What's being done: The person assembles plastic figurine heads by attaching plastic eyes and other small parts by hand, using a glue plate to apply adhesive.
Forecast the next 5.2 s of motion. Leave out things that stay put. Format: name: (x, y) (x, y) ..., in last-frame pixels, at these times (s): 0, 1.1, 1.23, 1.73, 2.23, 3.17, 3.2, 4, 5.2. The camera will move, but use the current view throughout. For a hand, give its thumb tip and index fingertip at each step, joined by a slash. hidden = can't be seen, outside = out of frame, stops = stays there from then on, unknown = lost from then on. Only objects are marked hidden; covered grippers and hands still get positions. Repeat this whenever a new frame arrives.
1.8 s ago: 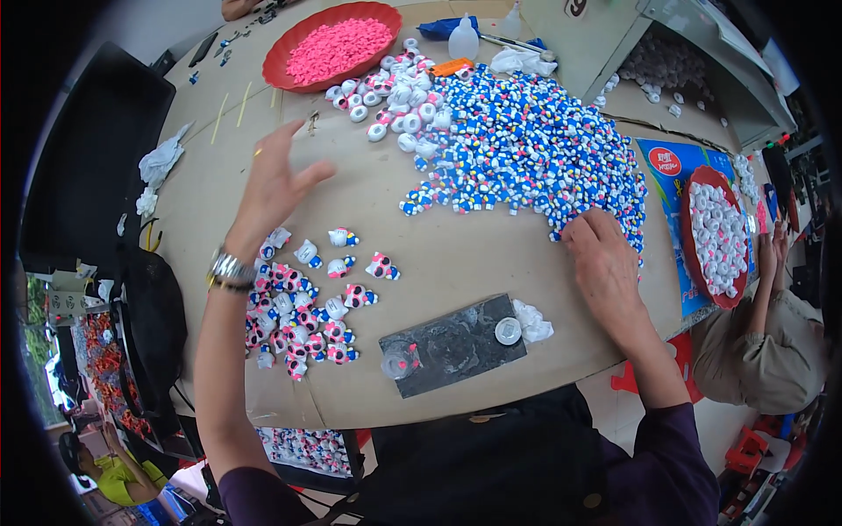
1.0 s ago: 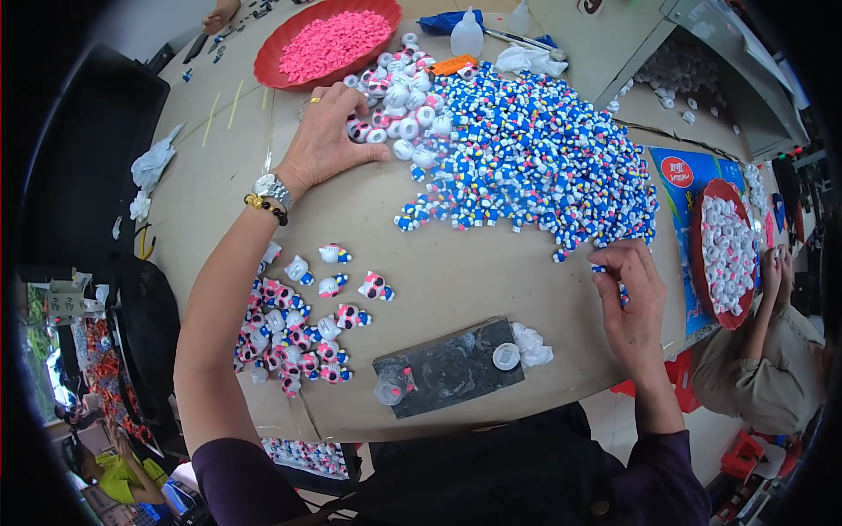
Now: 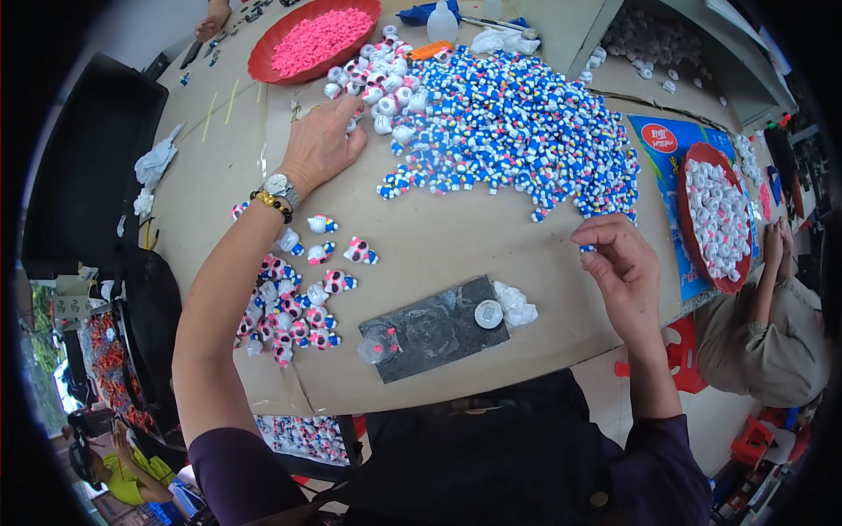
handful of white figurine heads: (353, 124) (437, 424) (441, 429) (441, 429) (439, 435) (439, 424) (440, 424) (440, 412) (282, 364)
small blue figurine body: (587, 249) (563, 292) (570, 293) (557, 313) (534, 306) (493, 308) (493, 308) (471, 376) hidden
left hand: (359, 127)/(358, 107) (412, 363)/(451, 357) (419, 372)/(452, 359) (432, 381)/(463, 355) (420, 379)/(464, 377) (441, 379)/(461, 358) (441, 378)/(461, 357) (464, 386)/(459, 376) (251, 307)/(282, 275)
right hand: (588, 255)/(581, 240) (565, 295)/(560, 272) (568, 299)/(560, 276) (563, 302)/(560, 297) (538, 307)/(530, 293) (509, 305)/(503, 300) (509, 306)/(503, 300) (478, 378)/(487, 374) (541, 212)/(530, 202)

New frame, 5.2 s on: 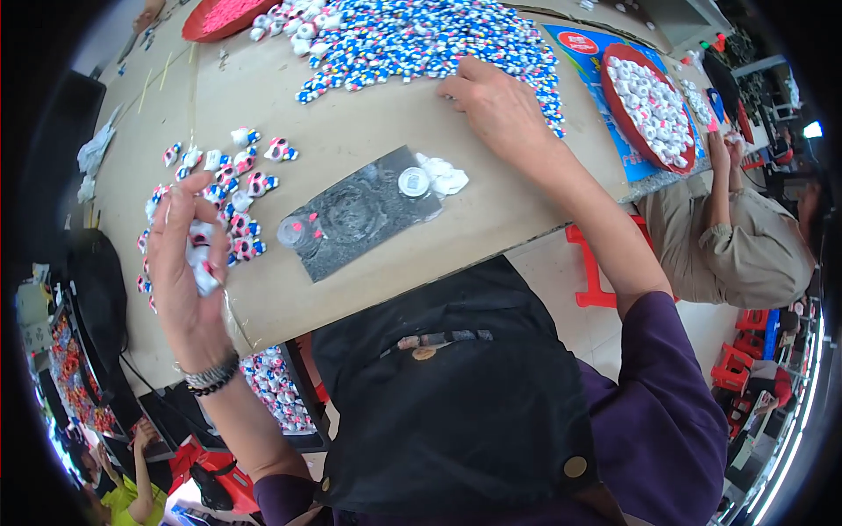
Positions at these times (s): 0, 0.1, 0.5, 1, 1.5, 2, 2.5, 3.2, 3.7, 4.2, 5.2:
handful of white figurine heads: (201, 258) (229, 270) (332, 293) (375, 303) (370, 303) (376, 309) (374, 307) (392, 294) (394, 306) (377, 305) (346, 304)
small blue figurine body: hidden hidden hidden (465, 101) (440, 131) (419, 176) (418, 182) (402, 234) hidden hidden hidden
small blue figurine body: hidden hidden hidden hidden hidden hidden hidden hidden hidden (466, 82) (446, 117)
left hand: (173, 197)/(206, 174) (191, 218)/(252, 182) (292, 234)/(335, 205) (338, 251)/(397, 225) (344, 258)/(378, 230) (347, 258)/(377, 248) (354, 262)/(386, 231) (360, 241)/(395, 229) (388, 254)/(389, 248) (199, 185)/(191, 188) (304, 234)/(365, 229)
right hand: (464, 99)/(451, 91) (467, 101)/(460, 92) (482, 91)/(474, 90) (474, 103)/(471, 93) (449, 134)/(439, 125) (437, 166)/(424, 161) (442, 172)/(438, 171) (413, 227)/(408, 221) (419, 246)/(409, 240) (480, 81)/(470, 73) (449, 117)/(441, 112)

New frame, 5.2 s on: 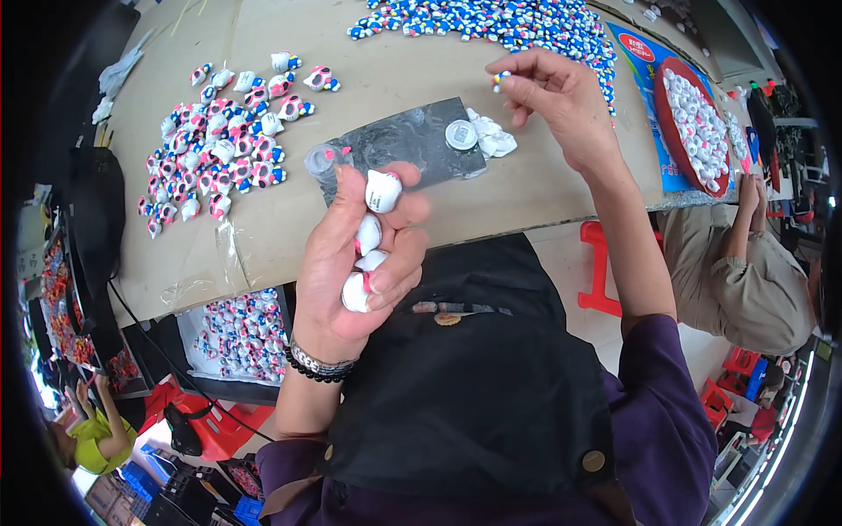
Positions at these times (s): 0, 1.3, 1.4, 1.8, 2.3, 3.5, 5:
handful of white figurine heads: (368, 250) (384, 263) (386, 261) (407, 257) (411, 261) (326, 237) (396, 253)
small blue figurine body: (501, 82) (464, 137) (464, 138) (449, 167) hidden hidden hidden
small blue figurine body: hidden hidden hidden hidden hidden (495, 108) (466, 122)
left hand: (334, 168)/(406, 172) (367, 197)/(416, 183) (370, 192)/(420, 179) (398, 183)/(433, 170) (426, 200)/(437, 189) (311, 185)/(359, 154) (398, 192)/(426, 164)
right hand: (505, 82)/(497, 76) (489, 137)/(486, 132) (487, 137)/(485, 132) (459, 166)/(454, 151) (464, 200)/(446, 190) (502, 110)/(491, 98) (482, 115)/(471, 109)

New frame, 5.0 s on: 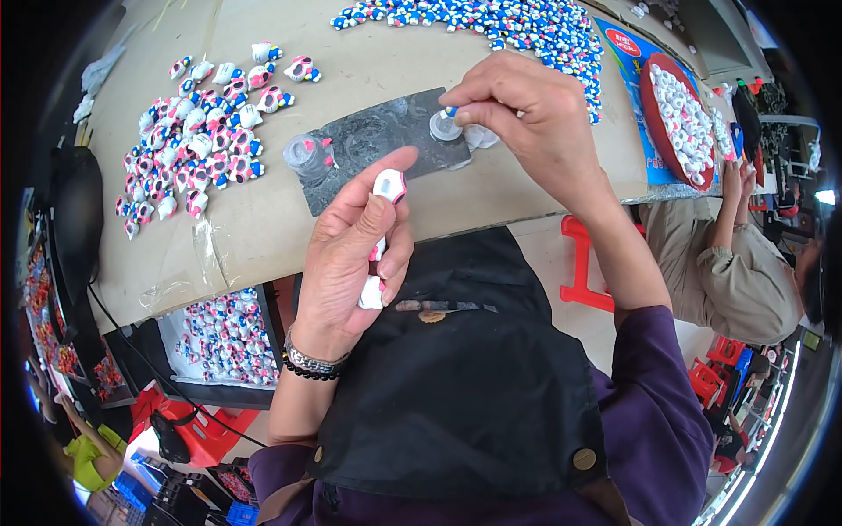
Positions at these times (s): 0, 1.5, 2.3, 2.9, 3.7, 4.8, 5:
handful of white figurine heads: (378, 249) hidden (203, 212) (359, 243) (365, 255) (401, 267) (386, 269)
small blue figurine body: (449, 113) (251, 115) hidden hidden hidden hidden hidden
small blue figurine body: hidden hidden (475, 75) (461, 113) (445, 129) (413, 168) (413, 189)
left hand: (379, 185)/(407, 157) (247, 130)/(240, 111) (202, 142)/(220, 114) (345, 170)/(410, 145) (354, 188)/(393, 164) (382, 176)/(403, 159) (400, 194)/(412, 179)
right hand: (465, 106)/(454, 100) (517, 57)/(500, 47) (482, 80)/(470, 64) (466, 114)/(460, 100) (468, 121)/(457, 114) (425, 167)/(415, 154) (427, 187)/(421, 178)

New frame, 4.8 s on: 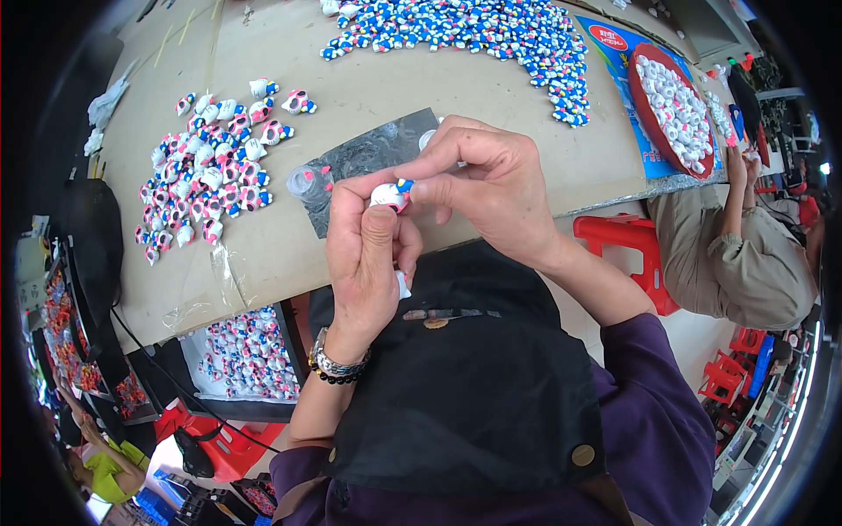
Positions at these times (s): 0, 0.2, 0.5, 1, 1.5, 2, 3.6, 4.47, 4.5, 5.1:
handful of white figurine heads: (400, 281) (386, 284) (364, 288) (328, 294) (294, 300) (377, 233) (379, 204) (414, 202) (415, 202) (257, 158)
small blue figurine body: (404, 188) (406, 208) (401, 201) hidden hidden hidden hidden hidden hidden hidden
small blue figurine body: hidden hidden hidden hidden hidden (462, 97) (434, 145) (429, 198) (432, 197) (277, 147)
left hand: (375, 199)/(396, 180) (392, 214)/(406, 198) (385, 203)/(389, 188) (205, 150)/(196, 142) (241, 199)/(296, 211) (377, 238)/(392, 198) (359, 207)/(385, 184) (405, 205)/(417, 189) (408, 206)/(417, 190) (259, 160)/(255, 144)
right hand: (415, 186)/(404, 175) (419, 205)/(412, 197) (416, 183)/(401, 168) (444, 55)/(444, 55) (456, 58)/(445, 54) (466, 103)/(460, 92) (448, 143)/(442, 138) (437, 195)/(434, 183) (439, 200)/(434, 187) (457, 100)/(444, 51)

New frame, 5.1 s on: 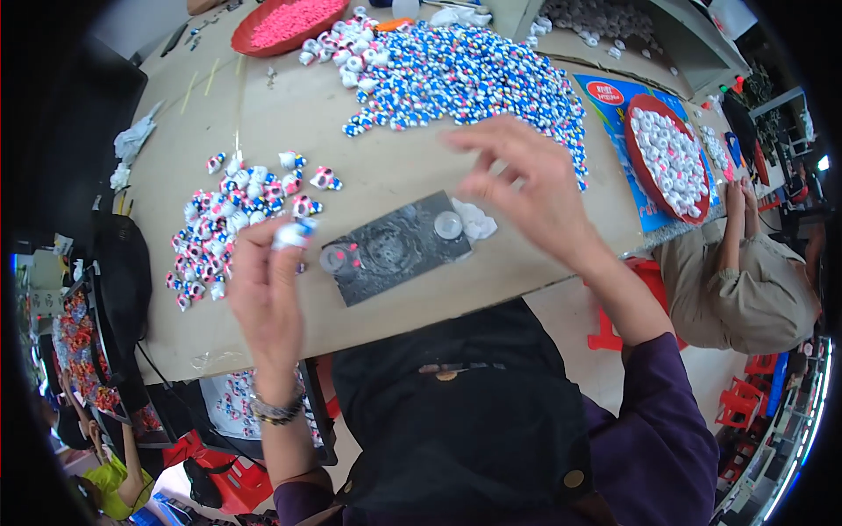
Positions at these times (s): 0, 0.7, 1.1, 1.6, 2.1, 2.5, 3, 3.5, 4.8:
small blue figurine body: hidden hidden (488, 147) (496, 153) (508, 160) (505, 167) (470, 200) (465, 203) (448, 215)
handful of white and pink figurine heads: (329, 47) (329, 47) (329, 47) (323, 60) (310, 91) (258, 168) (410, 316) (398, 320) (403, 329)
left hand: (291, 239)/(287, 223) (239, 132)/(229, 123) (348, 72)/(323, 35) (346, 80)/(326, 58) (328, 97)/(310, 89) (230, 113)/(275, 113) (391, 273)/(418, 250) (381, 272)/(412, 253) (385, 274)/(423, 251)
right hand: (463, 187)/(451, 143) (490, 143)/(480, 131) (493, 153)/(488, 140) (500, 161)/(495, 144) (507, 172)/(507, 157) (509, 168)/(501, 159) (473, 206)/(465, 192) (470, 207)/(463, 194) (460, 215)/(456, 205)

